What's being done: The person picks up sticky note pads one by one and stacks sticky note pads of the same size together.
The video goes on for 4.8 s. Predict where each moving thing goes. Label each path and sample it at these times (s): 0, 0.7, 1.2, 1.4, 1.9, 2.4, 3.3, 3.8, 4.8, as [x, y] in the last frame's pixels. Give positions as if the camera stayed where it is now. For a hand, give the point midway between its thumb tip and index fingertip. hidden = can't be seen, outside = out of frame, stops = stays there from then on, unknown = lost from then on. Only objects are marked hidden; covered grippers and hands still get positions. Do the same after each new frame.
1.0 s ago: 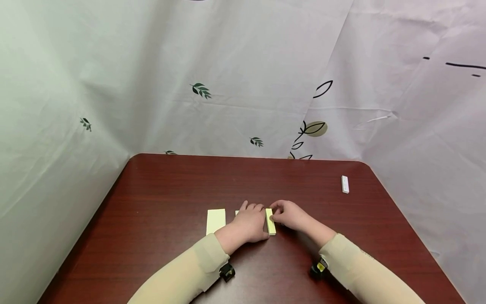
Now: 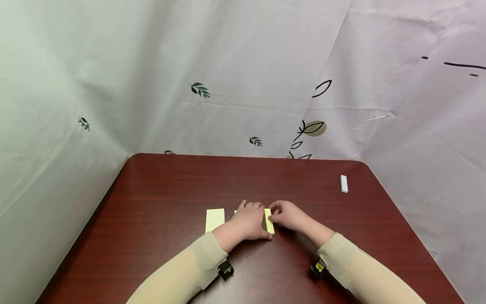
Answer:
narrow light blue sticky note pad: [344, 183] [344, 183] [344, 183] [344, 183] [344, 183] [344, 183] [343, 180] [337, 183] [287, 215]
right hand: [266, 217] [266, 216] [276, 202] [279, 202] [281, 203] [307, 188] [344, 186] [338, 193] [285, 216]

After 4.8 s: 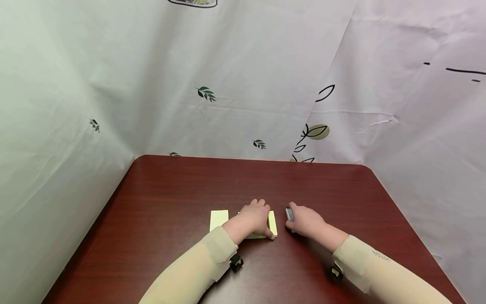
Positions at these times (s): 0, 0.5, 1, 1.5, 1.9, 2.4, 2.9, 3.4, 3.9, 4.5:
right hand: [288, 218] [283, 221] [285, 221] [285, 221] [289, 221] [290, 217] [284, 216] [278, 215] [278, 217] [282, 218]

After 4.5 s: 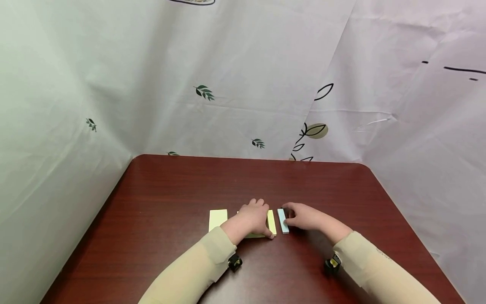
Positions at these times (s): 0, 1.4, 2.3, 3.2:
narrow light blue sticky note pad: [283, 220] [283, 221] [275, 220] [272, 220]
right hand: [281, 217] [281, 218] [273, 216] [270, 217]

